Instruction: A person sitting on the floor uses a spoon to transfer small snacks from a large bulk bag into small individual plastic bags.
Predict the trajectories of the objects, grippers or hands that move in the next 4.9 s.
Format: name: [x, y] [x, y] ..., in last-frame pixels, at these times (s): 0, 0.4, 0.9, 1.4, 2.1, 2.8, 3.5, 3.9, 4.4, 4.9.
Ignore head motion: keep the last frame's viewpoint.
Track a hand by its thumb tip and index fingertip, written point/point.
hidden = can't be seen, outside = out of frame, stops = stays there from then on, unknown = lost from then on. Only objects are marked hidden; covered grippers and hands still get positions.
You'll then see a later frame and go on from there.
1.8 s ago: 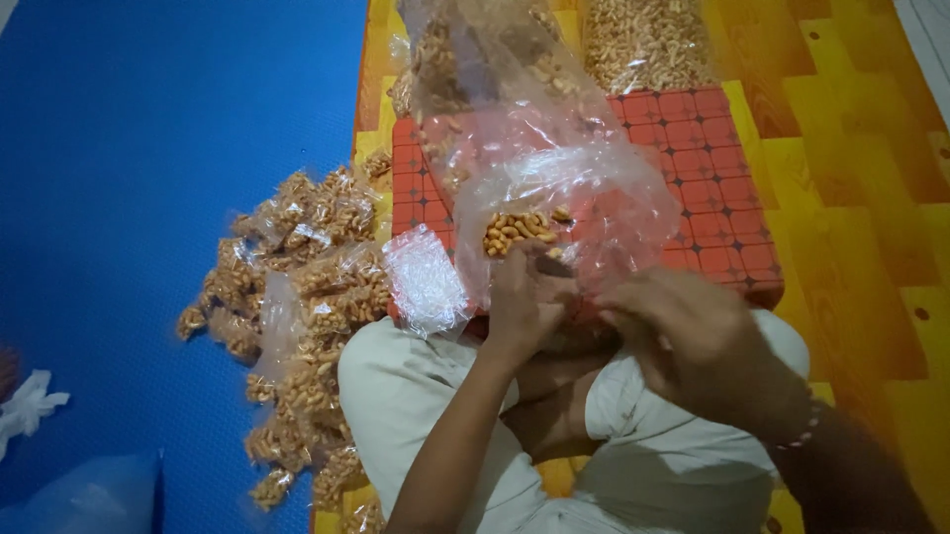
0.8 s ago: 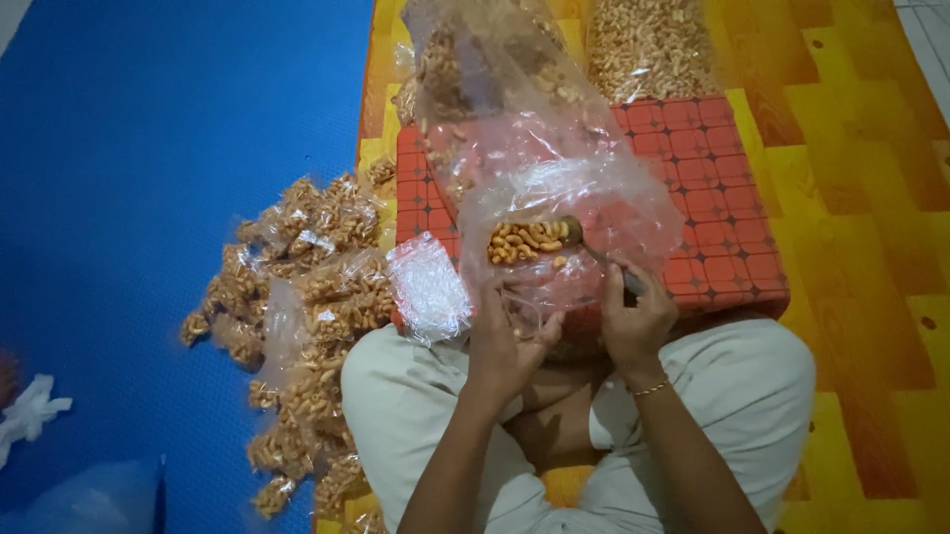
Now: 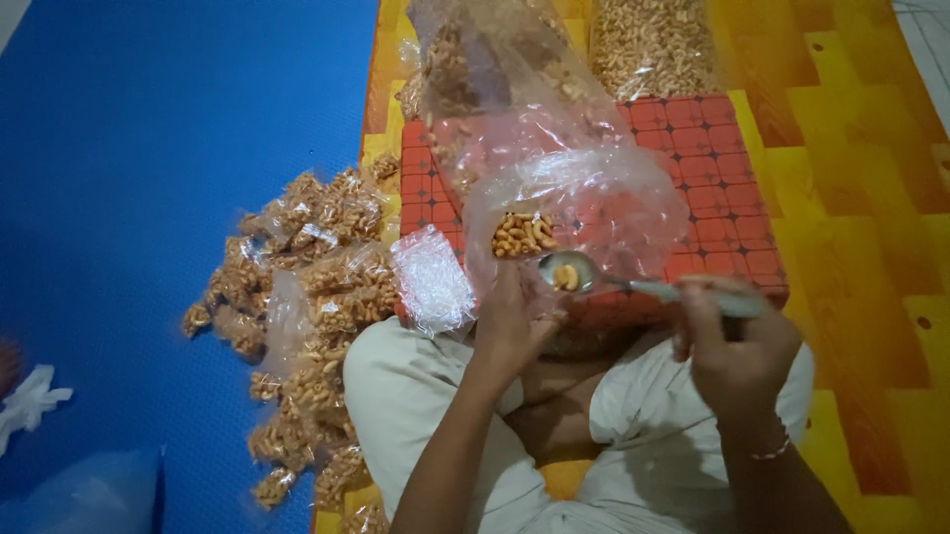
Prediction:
metal spoon: [635, 286] [584, 335] [614, 269] [590, 265] [646, 268] [544, 298] [606, 239] [579, 256] [602, 259] [577, 336]
small clear plastic bag: [537, 303] [541, 309] [528, 329] [524, 325] [528, 306] [539, 303] [511, 321] [521, 322] [519, 320] [530, 316]
left hand: [558, 315]/[531, 284] [559, 320]/[540, 281] [572, 327]/[534, 307] [571, 324]/[529, 291] [559, 311]/[526, 288] [557, 316]/[547, 280] [545, 317]/[519, 301] [554, 323]/[528, 301] [553, 318]/[525, 296] [544, 326]/[522, 280]
right hand: [688, 291]/[676, 284] [609, 372]/[600, 352] [625, 274]/[626, 273] [614, 273]/[606, 273] [688, 263]/[675, 268] [554, 325]/[552, 316] [610, 256]/[609, 247] [596, 273]/[593, 263] [642, 271]/[635, 263] [611, 379]/[598, 354]

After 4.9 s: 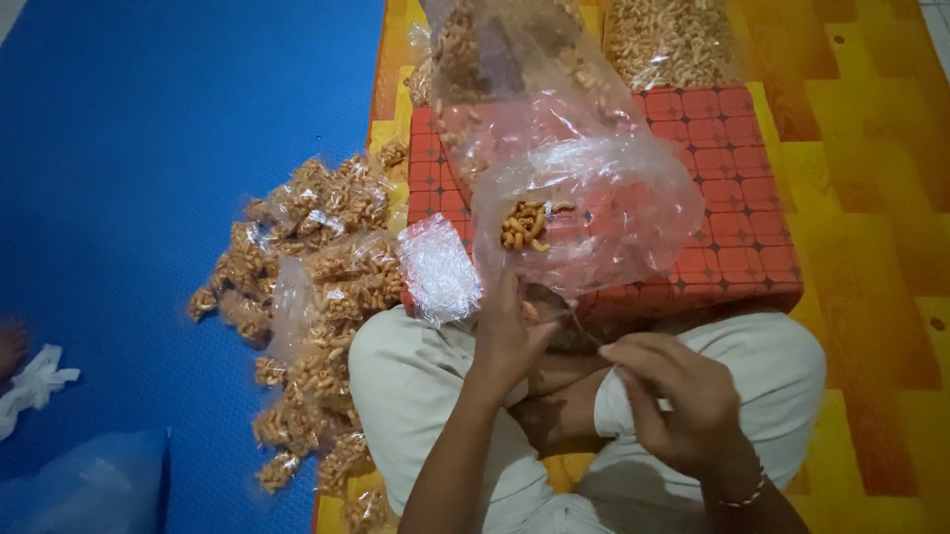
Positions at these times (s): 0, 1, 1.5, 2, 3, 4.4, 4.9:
metal spoon: [588, 332] [585, 253] [606, 257] [680, 278] [637, 281] [586, 362] [610, 247]
small clear plastic bag: [539, 311] [527, 315] [528, 314] [538, 309] [529, 322] [546, 335] [507, 334]
left hand: [553, 321]/[531, 275] [570, 320]/[526, 282] [569, 322]/[527, 292] [572, 309]/[534, 292] [561, 323]/[537, 308] [576, 339]/[550, 311] [539, 338]/[511, 294]
right hand: [622, 377]/[610, 351] [612, 260]/[605, 251] [637, 261]/[629, 254] [733, 283]/[724, 278] [676, 294]/[659, 283] [611, 391]/[598, 371] [631, 276]/[626, 253]

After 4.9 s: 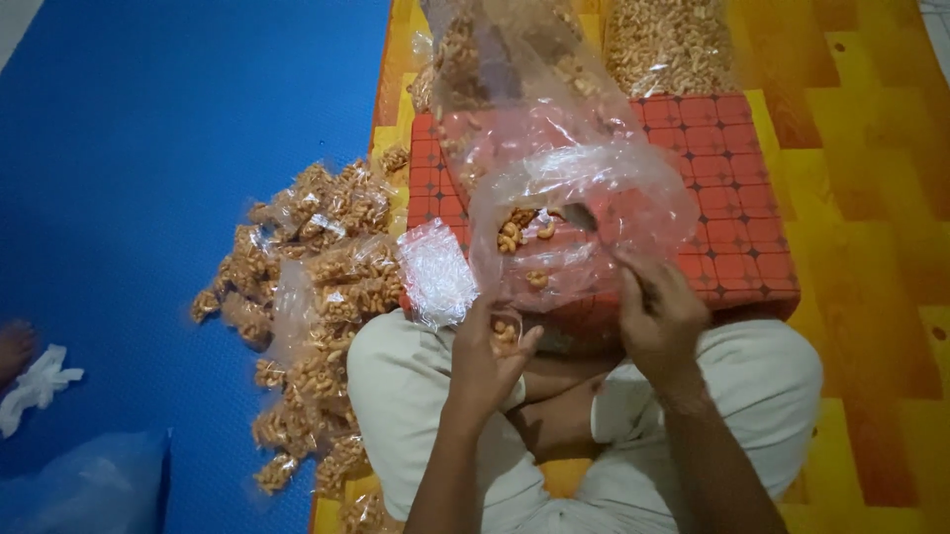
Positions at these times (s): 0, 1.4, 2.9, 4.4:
metal spoon: [606, 245] [646, 233] [641, 313] [696, 278]
small clear plastic bag: [505, 331] [548, 256] [489, 281] [544, 274]
left hand: [536, 335]/[509, 291] [579, 266]/[544, 231] [517, 299]/[509, 264] [568, 298]/[545, 242]
right hand: [626, 274]/[621, 251] [693, 221]/[691, 216] [683, 319]/[683, 316] [754, 292]/[749, 279]

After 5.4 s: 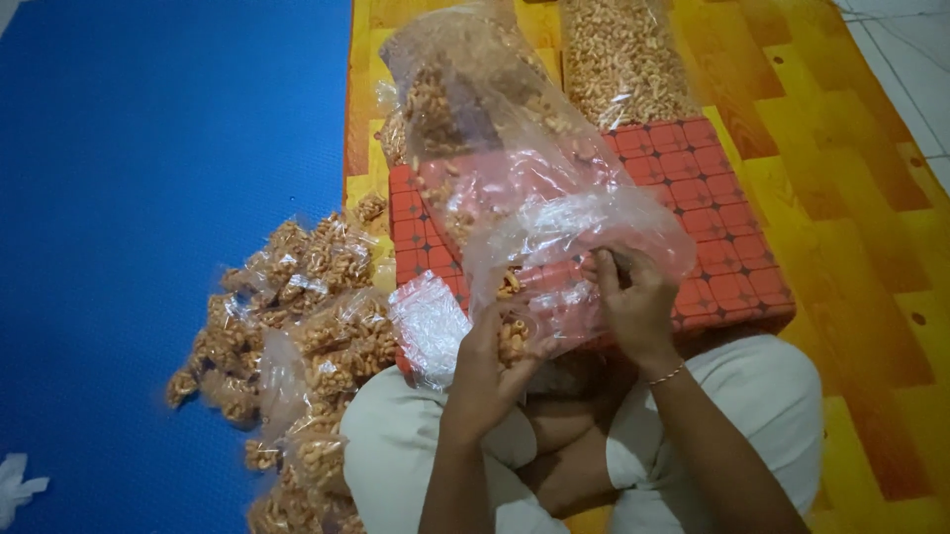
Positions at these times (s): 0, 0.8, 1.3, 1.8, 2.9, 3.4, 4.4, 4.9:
metal spoon: [612, 264] [618, 277] [644, 340] [631, 348] [627, 298] [533, 289] stops
small clear plastic bag: [514, 338] [522, 334] [549, 327] [551, 332] [533, 335] [543, 329] stops
left hand: [560, 346]/[533, 313] [563, 351]/[529, 315] [578, 340]/[544, 300] [580, 345]/[558, 305] [572, 360]/[554, 326] [551, 335]/[552, 330] [539, 317]/[539, 308] [544, 313]/[545, 316]
right hand: [602, 250]/[598, 250] [656, 285]/[655, 276] [688, 356]/[677, 341] [676, 382]/[670, 362] [666, 311]/[662, 299] [584, 309]/[565, 296] [565, 308]/[564, 303] [556, 317]/[558, 315]

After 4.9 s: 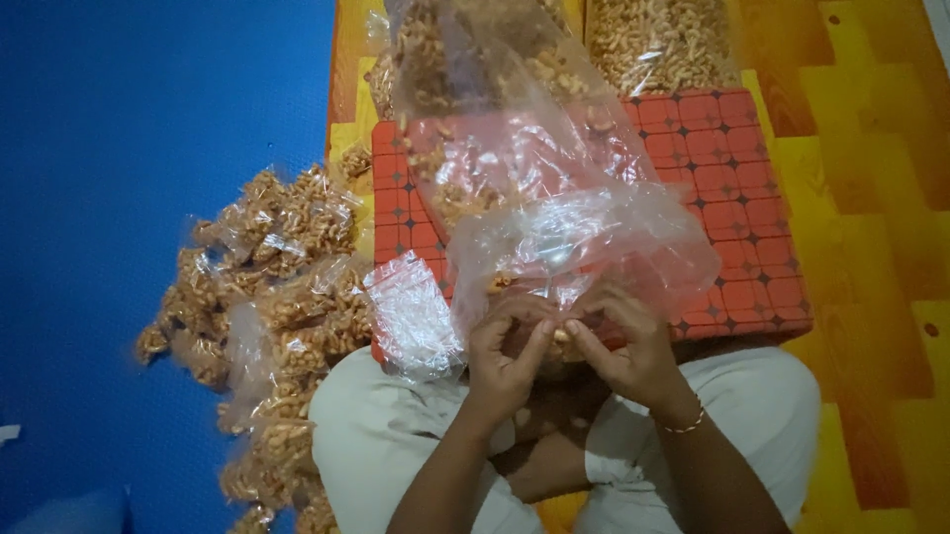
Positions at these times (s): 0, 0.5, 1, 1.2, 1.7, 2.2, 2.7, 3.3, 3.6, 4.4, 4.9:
small clear plastic bag: [560, 341] [551, 377] [271, 394] [272, 368] [284, 389] stops
small clear plastic bag: hidden hidden hidden hidden hidden [407, 301] [508, 317] [413, 341] [279, 368] [475, 363] [507, 365]
small clear plastic bag: hidden hidden hidden hidden hidden hidden [562, 350] [530, 340] [432, 364] [410, 346] [410, 346]
left hand: [554, 319]/[555, 321] [538, 382]/[534, 375] [251, 377]/[246, 377] [252, 351]/[245, 352] [271, 335]/[214, 343] [407, 313]/[401, 317] [489, 343]/[496, 337] [407, 358]/[408, 349] [281, 420]/[286, 411] [422, 392]/[439, 381] [459, 378]/[476, 375]
right hand: [567, 322]/[570, 319] [572, 381]/[582, 372] [591, 351]/[598, 346] [591, 341]/[599, 339] [582, 343]/[590, 341] [574, 345]/[581, 340] [558, 354]/[551, 291] [582, 331]/[589, 274] [464, 390]/[455, 392] [632, 421]/[622, 395] [560, 363]/[541, 296]

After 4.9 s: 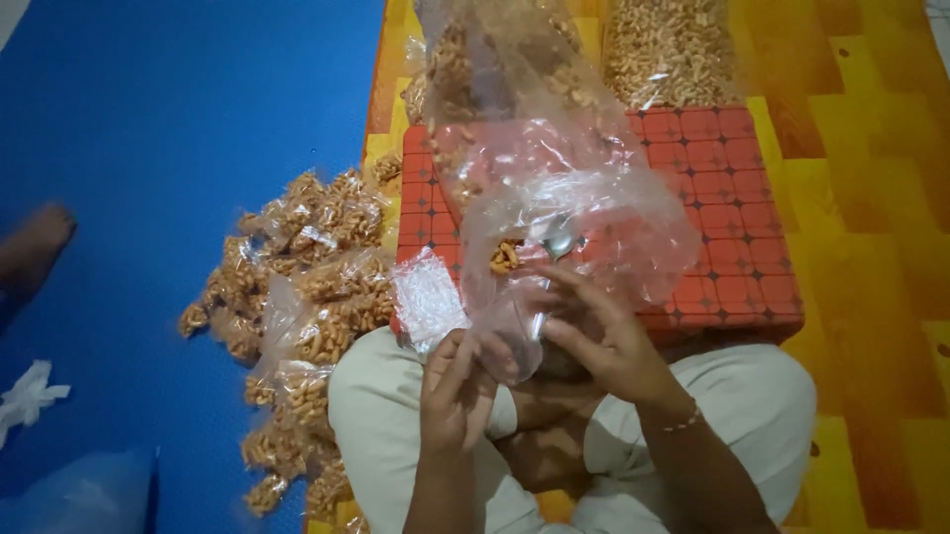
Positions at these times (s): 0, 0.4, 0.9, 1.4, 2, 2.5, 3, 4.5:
metal spoon: [552, 267] [552, 267] [552, 267] [552, 267] [541, 267] [577, 220] [572, 247] [596, 321]
small clear plastic bag: [506, 335] [512, 328] [528, 342] [519, 356] [493, 358] [486, 360] [497, 351] [556, 298]
left hand: [462, 347]/[479, 346] [491, 371]/[478, 360] [532, 364]/[527, 361] [541, 381]/[520, 326] [521, 362]/[491, 341] [523, 355]/[493, 350] [533, 347]/[504, 338] [556, 298]/[546, 276]
right hand: [553, 332]/[537, 272] [545, 345]/[558, 283] [554, 326]/[550, 298] [530, 350]/[518, 332] [520, 324]/[529, 289] [569, 243]/[568, 222] [584, 283]/[579, 263] [619, 349]/[613, 330]

